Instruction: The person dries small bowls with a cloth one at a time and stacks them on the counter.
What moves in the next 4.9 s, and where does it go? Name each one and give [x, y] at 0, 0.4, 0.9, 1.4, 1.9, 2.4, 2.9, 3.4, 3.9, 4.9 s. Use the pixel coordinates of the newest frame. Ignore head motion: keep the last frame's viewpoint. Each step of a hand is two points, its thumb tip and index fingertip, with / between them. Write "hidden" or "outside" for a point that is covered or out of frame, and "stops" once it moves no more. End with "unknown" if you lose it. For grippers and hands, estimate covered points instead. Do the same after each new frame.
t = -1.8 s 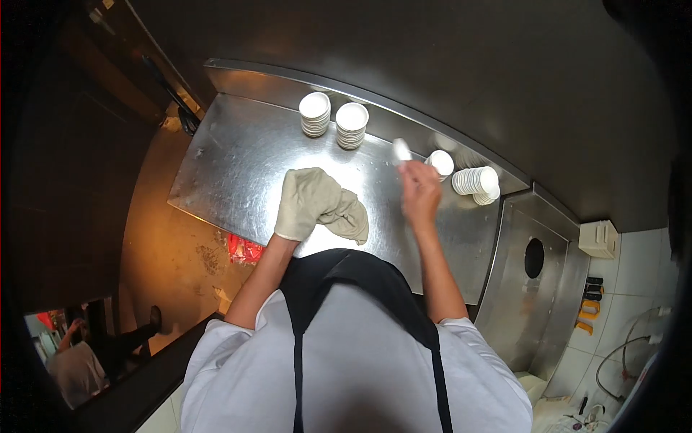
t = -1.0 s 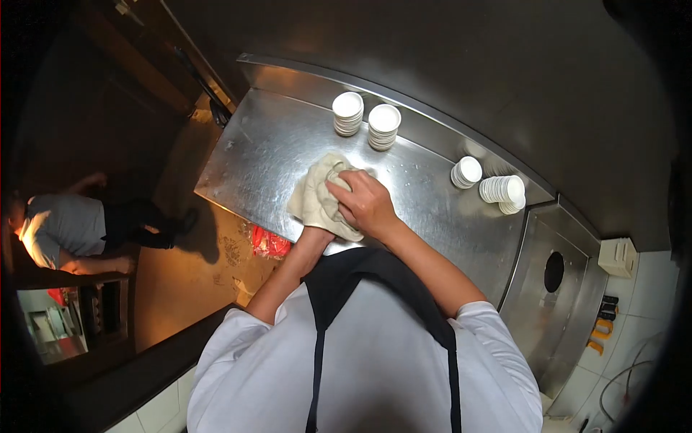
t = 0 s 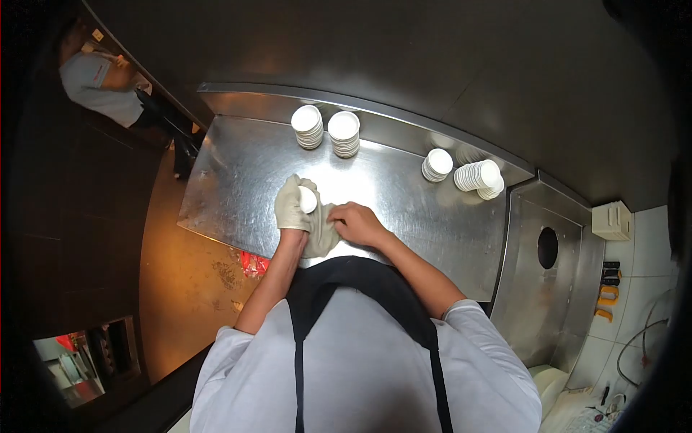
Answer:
beige cloth: [314, 224] [322, 230] [318, 224] [320, 218] [314, 220] [279, 231] [302, 223] [311, 224] [348, 228] [350, 233]
small white bowl: [306, 199] [337, 199] [374, 152] [374, 152] [374, 152] [374, 152] [374, 152] [374, 152] [374, 152] hidden
small white bowl: [439, 161] [439, 161] [439, 161] [440, 160] [360, 194] [245, 210] [281, 209] [320, 207] [373, 173] [376, 149]
left hand: [299, 179]/[306, 181] [328, 197]/[326, 194] [312, 193]/[329, 196] [326, 203]/[335, 190] [316, 196]/[325, 193] [237, 193]/[246, 194] [294, 190]/[315, 186] [315, 187]/[327, 184] [337, 212]/[335, 208] [329, 206]/[344, 216]
right hand: [338, 218]/[332, 206] [344, 192]/[344, 184] [390, 163]/[396, 154] [441, 165]/[443, 165] [365, 196]/[367, 184] [332, 237]/[326, 224] [305, 219]/[313, 210] [337, 223]/[350, 208] [380, 172]/[378, 173] [450, 160]/[446, 160]

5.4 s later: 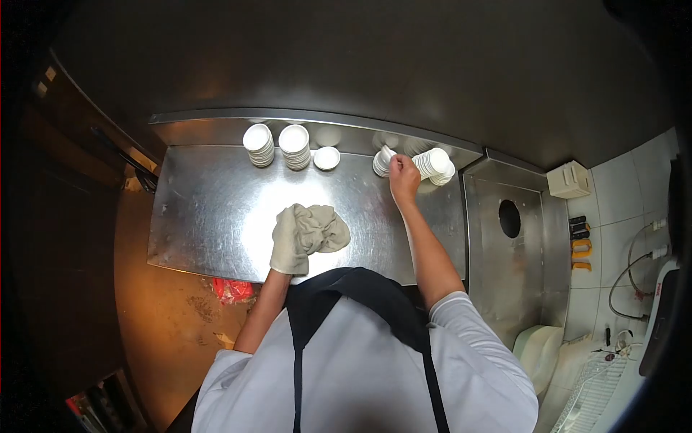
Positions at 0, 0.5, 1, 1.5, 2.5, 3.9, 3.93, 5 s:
beige cloth: [308, 233] [303, 230] [284, 230] [283, 224] [318, 228] [309, 225] [306, 225] [298, 231]
small white bowl: [388, 156] [399, 152] [261, 218] [282, 208] [319, 191] [324, 156] stops
small white bowl: hidden [385, 158] [385, 158] [385, 158] [385, 158] [338, 181] [321, 190] [302, 201]
left hand: [298, 211]/[305, 215] [289, 204]/[302, 204] [248, 200]/[259, 203] [279, 199]/[289, 186] [305, 204]/[301, 193] [296, 203]/[300, 195] [297, 203]/[299, 196] [292, 197]/[306, 197]
right hand: [393, 158]/[394, 160] [406, 154]/[401, 154] [323, 232]/[319, 205] [292, 224]/[287, 211] [326, 187]/[327, 183] [347, 187]/[348, 181] [337, 197]/[337, 188] [301, 223]/[304, 213]

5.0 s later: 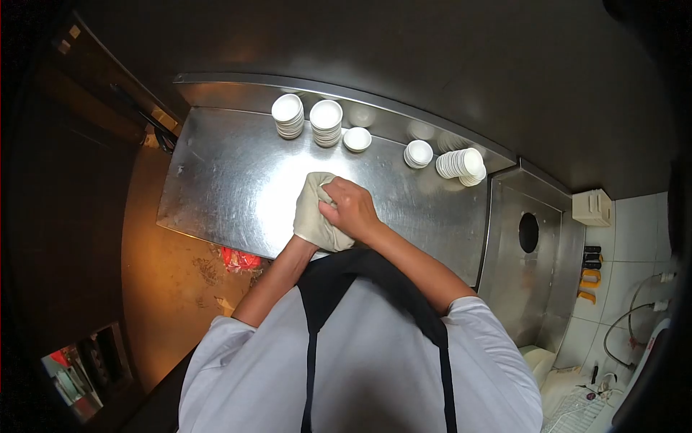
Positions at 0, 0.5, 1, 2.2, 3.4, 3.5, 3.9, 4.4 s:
beige cloth: [318, 213] [331, 199] [342, 200] [344, 199] [316, 206] [317, 202] [311, 199] [336, 198]
small white bowl: [327, 183] [317, 187] [363, 139] [356, 135] [356, 135] [356, 135] [356, 135] hidden
small white bowl: [419, 152] [419, 152] [419, 152] [405, 151] hidden hidden [331, 186] [359, 135]
left hand: [317, 176]/[331, 178] [310, 171]/[318, 172] [320, 188]/[323, 176] [305, 169]/[328, 173] [315, 170]/[330, 171] [320, 170]/[329, 172] [317, 172]/[318, 178] [315, 176]/[321, 180]
right hand: [322, 205]/[327, 195] [356, 196]/[363, 176] [368, 143]/[370, 141] [410, 159]/[405, 159] [319, 197]/[325, 188] [323, 190]/[331, 180] [335, 181]/[339, 176] [376, 144]/[378, 142]

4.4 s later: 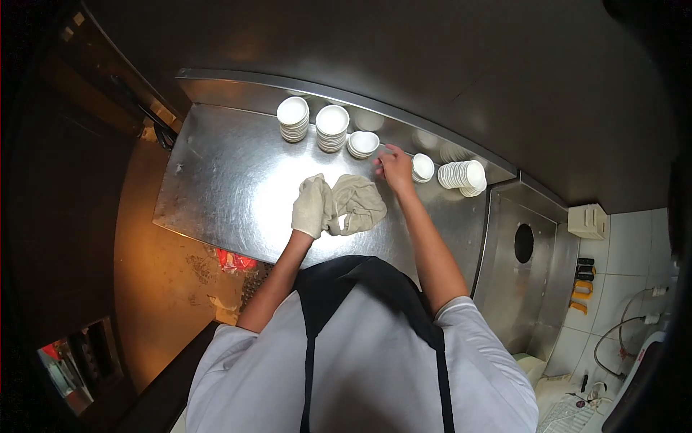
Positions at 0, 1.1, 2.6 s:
beige cloth: [338, 205] [309, 201] [324, 208]
small white bowl: [423, 166] [273, 196] [335, 182]
left hand: [319, 182]/[323, 186] [263, 175]/[277, 174] [324, 190]/[320, 176]
right hand: [380, 152]/[383, 150] [356, 213]/[359, 195] [346, 174]/[345, 171]

